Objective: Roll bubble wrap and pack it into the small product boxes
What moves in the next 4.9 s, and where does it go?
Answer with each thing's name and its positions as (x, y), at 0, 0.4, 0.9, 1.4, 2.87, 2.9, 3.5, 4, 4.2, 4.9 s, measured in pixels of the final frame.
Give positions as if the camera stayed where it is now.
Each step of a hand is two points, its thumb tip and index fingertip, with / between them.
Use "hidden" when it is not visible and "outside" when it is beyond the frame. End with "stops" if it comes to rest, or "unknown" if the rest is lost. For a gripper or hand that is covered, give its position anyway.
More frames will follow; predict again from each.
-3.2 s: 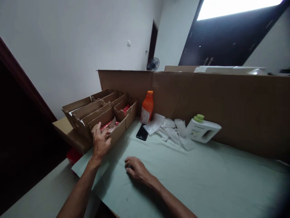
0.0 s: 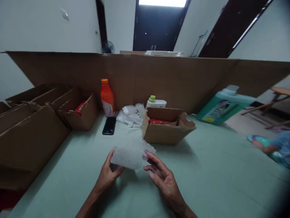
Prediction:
small cardboard box with red packets: (165, 127) (165, 127) (165, 127) (165, 127) (165, 127) (165, 127) (152, 124) (156, 127) (155, 121) (155, 121)
bubble wrap strip: (132, 156) (152, 176) (159, 177) (138, 182) (139, 187) (139, 187) (142, 182) (142, 182) (142, 182) (127, 184)
left hand: (122, 164)/(114, 150) (122, 171)/(121, 172) (144, 179)/(144, 175) (95, 185)/(97, 178) (100, 185)/(105, 182) (101, 180)/(106, 177) (137, 136)/(133, 121) (141, 141)/(135, 124) (135, 138)/(132, 124) (114, 148)/(117, 139)
right hand: (150, 171)/(147, 154) (176, 189)/(171, 174) (177, 194)/(173, 176) (201, 184)/(196, 174) (163, 175)/(163, 176) (164, 180)/(163, 180) (164, 135)/(165, 130) (166, 136)/(167, 135) (169, 138)/(171, 129) outside/(142, 215)

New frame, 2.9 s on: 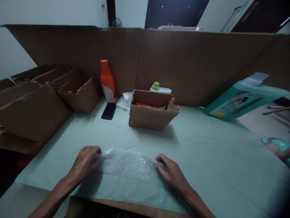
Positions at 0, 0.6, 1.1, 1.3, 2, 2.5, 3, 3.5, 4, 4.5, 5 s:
bubble wrap strip: (129, 165) (132, 161) (132, 161) (132, 161) (118, 160) (117, 163) (117, 153) (114, 157) (114, 159) (115, 164) (118, 163)
left hand: (96, 155)/(102, 154) (134, 121)/(132, 106) (138, 126)/(134, 110) (132, 123)/(131, 109) (112, 130)/(115, 123) (94, 214)/(112, 190) (108, 167)/(110, 156) (107, 175)/(110, 163) (108, 179)/(111, 164) (108, 176)/(111, 160) (110, 168)/(107, 153)
right hand: (154, 164)/(154, 163) (163, 123)/(165, 118) (164, 124)/(167, 123) (167, 126)/(172, 118) (137, 193)/(128, 186) (126, 197)/(120, 199) (128, 183)/(122, 175) (125, 176)/(120, 170) (124, 177)/(120, 170) (125, 176)/(120, 167) (125, 167)/(123, 161)

